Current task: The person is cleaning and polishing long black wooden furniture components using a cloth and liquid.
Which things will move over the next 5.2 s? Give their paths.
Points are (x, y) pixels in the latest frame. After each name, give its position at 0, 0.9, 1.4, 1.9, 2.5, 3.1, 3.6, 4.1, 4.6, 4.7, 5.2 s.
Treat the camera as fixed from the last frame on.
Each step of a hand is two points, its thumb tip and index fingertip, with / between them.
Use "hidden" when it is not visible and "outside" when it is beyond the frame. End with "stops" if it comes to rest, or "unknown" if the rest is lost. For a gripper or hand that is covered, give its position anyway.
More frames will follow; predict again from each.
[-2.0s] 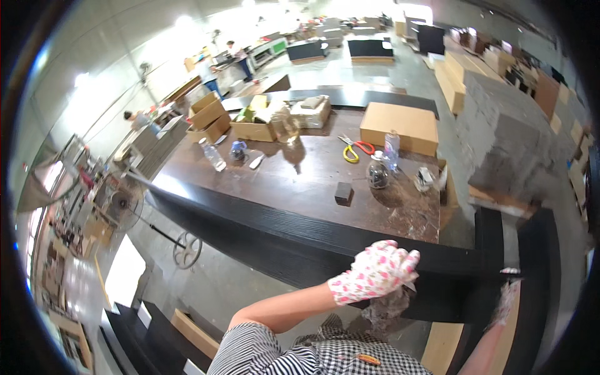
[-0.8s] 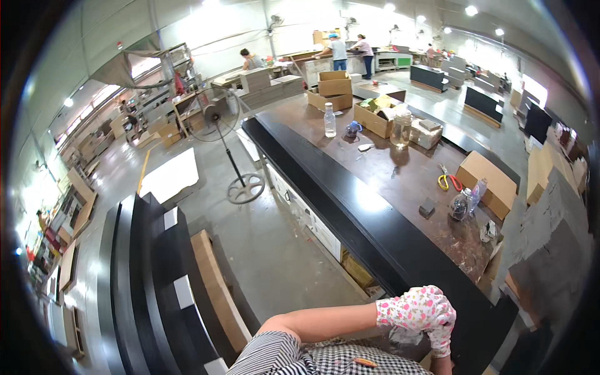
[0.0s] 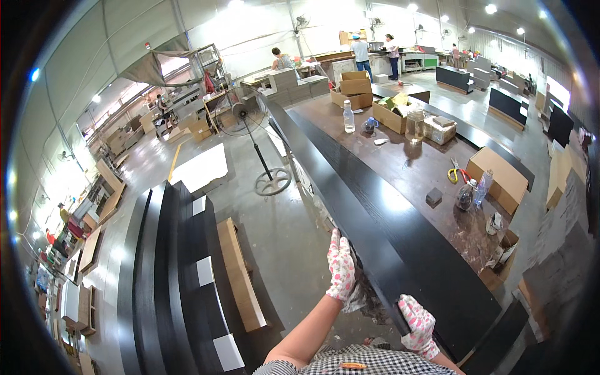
long black wooden board: (339, 202) (347, 212) (323, 212) (296, 226) (278, 231) (286, 275) (262, 309) (202, 327) (165, 337) (162, 328) (167, 308)
crumpled gray cloth: (361, 298) (342, 318) (307, 324) (287, 365) (287, 372) outside outside hidden hidden hidden hidden
left hand: (343, 238)/(336, 229) (345, 277)/(336, 267) (309, 299)/(314, 293) (313, 347)/(313, 342) (270, 357)/(273, 354) outside outside outside unknown
right hand: (400, 329)/(400, 303) (382, 343)/(378, 333) (323, 340)/(314, 326) (275, 344)/(263, 337) (311, 241)/(313, 232) (300, 245)/(298, 246) (281, 299)/(278, 300) (231, 351)/(233, 352) (205, 361)/(206, 362) (203, 356)/(202, 356) (203, 345)/(207, 334)

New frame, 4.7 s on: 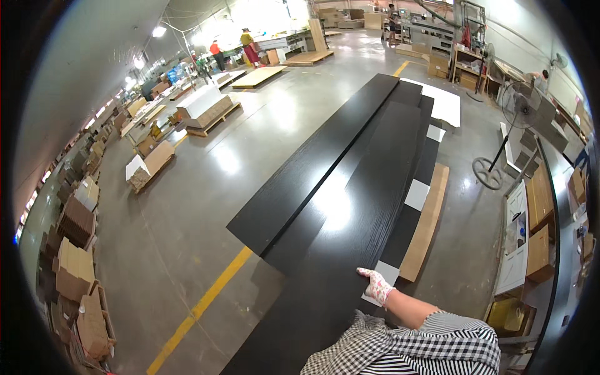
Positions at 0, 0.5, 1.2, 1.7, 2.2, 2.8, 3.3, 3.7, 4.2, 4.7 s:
long black wooden board: (356, 216) (359, 195) (362, 197) (364, 195) (363, 184) (363, 159) stops
crumpled gray cloth: hidden hidden (296, 315) (292, 307) (294, 299) (340, 321) (450, 328) (498, 289) (562, 280) hidden
left hand: outside (259, 329)/(268, 335) (296, 290)/(301, 299) (301, 280)/(305, 290) (297, 281)/(299, 290) (346, 302)/(351, 309) (465, 317)/(467, 309) (502, 273)/(513, 268) unknown
right hand: (357, 271)/(354, 269) (362, 258)/(370, 250) (350, 256)/(369, 244) (351, 256)/(368, 245) (334, 270)/(353, 261) (382, 325)/(384, 318) (453, 331)/(451, 329) (507, 299)/(507, 293) (526, 311)/(527, 306) (548, 332)/(551, 327)

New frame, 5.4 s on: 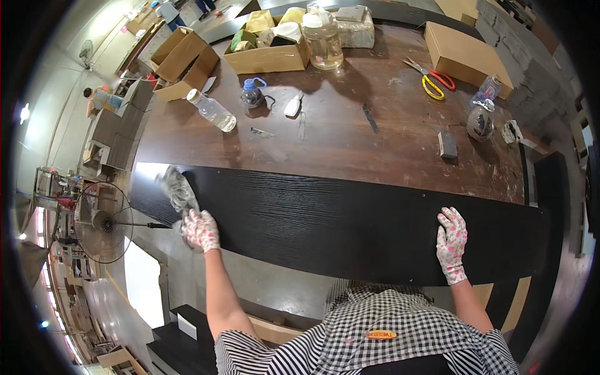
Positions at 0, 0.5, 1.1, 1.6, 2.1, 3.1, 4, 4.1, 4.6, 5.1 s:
crumpled gray cloth: (183, 202) (397, 196) (476, 217) (536, 228) (535, 271) (446, 233) (225, 217) (201, 231) (269, 192) (334, 201)
left hand: (204, 213)/(190, 210) (370, 245)/(370, 218) (400, 222)/(408, 215) (425, 219)/(432, 213) (424, 217)/(431, 212) (351, 236)/(352, 219) (244, 216)/(237, 208) (216, 221)/(208, 212) (285, 197)/(278, 179) (341, 229)/(343, 202)
right hand: (442, 229)/(440, 217) (357, 242)/(365, 208) (476, 227)/(484, 214) (533, 234)/(539, 228) (531, 276)/(532, 273) (443, 251)/(453, 230) (446, 202)/(443, 194) (442, 205)/(439, 197) (426, 203)/(423, 196) (465, 214)/(467, 206)

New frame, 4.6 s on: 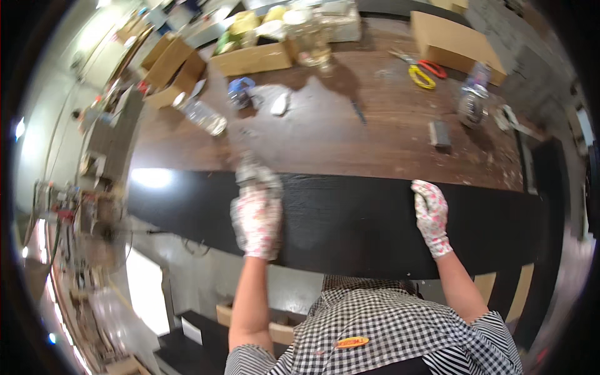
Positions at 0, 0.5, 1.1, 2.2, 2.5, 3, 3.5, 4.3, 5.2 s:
crumpled gray cloth: (258, 197) (324, 201) (408, 219) (475, 202) (475, 201) (479, 200) (493, 205) (496, 204) (502, 207)
small pale sanding block: (502, 121) (502, 121) (497, 119) (537, 232) (535, 215) (535, 215) (529, 263) (531, 259) (512, 263)
left hand: (274, 200)/(266, 183) (334, 228)/(334, 201) (415, 251)/(422, 225) (467, 231)/(480, 212) (467, 231)/(480, 212) (471, 229)/(481, 209) (482, 228)/(494, 212) (485, 226)/(498, 210) (491, 229)/(505, 215)
right hand: (418, 195)/(415, 189) (460, 203)/(460, 194) (500, 118)/(504, 111) (536, 237)/(540, 229) (536, 219)/(538, 211) (536, 223)/(539, 212) (523, 267)/(531, 261) (527, 258)/(535, 260) (505, 264)/(516, 267)

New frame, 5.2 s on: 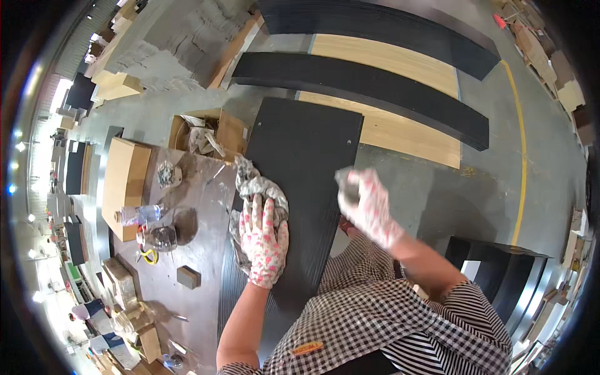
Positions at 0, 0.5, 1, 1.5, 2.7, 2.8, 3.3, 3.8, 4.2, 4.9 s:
crumpled gray cloth: (258, 206) (251, 275) (242, 304) (240, 320) (218, 366) (218, 364) (221, 367) (223, 365) outside outside
small pale sanding block: (347, 180) (331, 229) (311, 284) (304, 308) (286, 337) (296, 311) (280, 361) (281, 371) outside (278, 367)
left hand: (283, 226)/(269, 201) (276, 289)/(262, 273) (265, 313)/(250, 301) (262, 328)/(247, 318) (228, 367)/(215, 363) (229, 366)/(216, 362) (228, 367)/(215, 363) (229, 365)/(216, 358) outside outside
right hand: (341, 200)/(351, 182) (326, 238)/(332, 227) (311, 292)/(312, 285) (302, 315)/(303, 309) (286, 341)/(288, 337) (295, 314)/(300, 310) (281, 365)/(279, 361) (280, 373)/(283, 372) outside (276, 368)/(279, 366)

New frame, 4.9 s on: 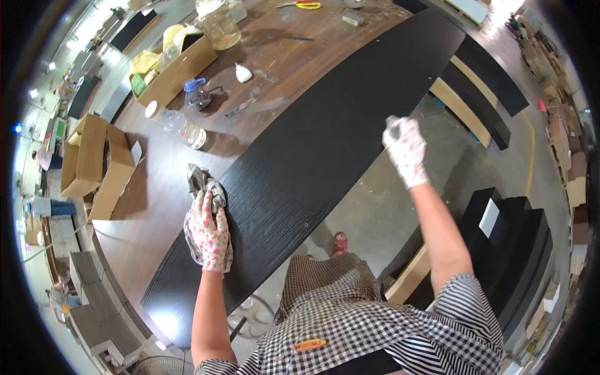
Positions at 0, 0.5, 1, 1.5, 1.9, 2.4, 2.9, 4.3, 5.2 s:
crumpled gray cloth: (206, 204) (208, 209) (165, 260) (162, 263) (167, 264) (149, 289) (154, 288) (157, 284) (153, 281)
small pale sanding block: (393, 126) (264, 277) (247, 290) (286, 253) (262, 276) (231, 309) (217, 326) (212, 327) (299, 243)
left hand: (219, 212)/(207, 193) (222, 206)/(209, 189) (172, 258)/(161, 246) (171, 260)/(161, 248) (175, 257)/(165, 244) (151, 286)/(145, 277) (151, 282)/(144, 275) (152, 278)/(148, 269) (149, 280)/(143, 271)
right hand: (387, 129)/(393, 125) (265, 290)/(261, 277) (245, 300)/(247, 291) (279, 261)/(285, 255) (258, 285)/(265, 277) (229, 318)/(233, 311) (220, 335)/(217, 329) (216, 335)/(215, 329) (294, 251)/(297, 244)

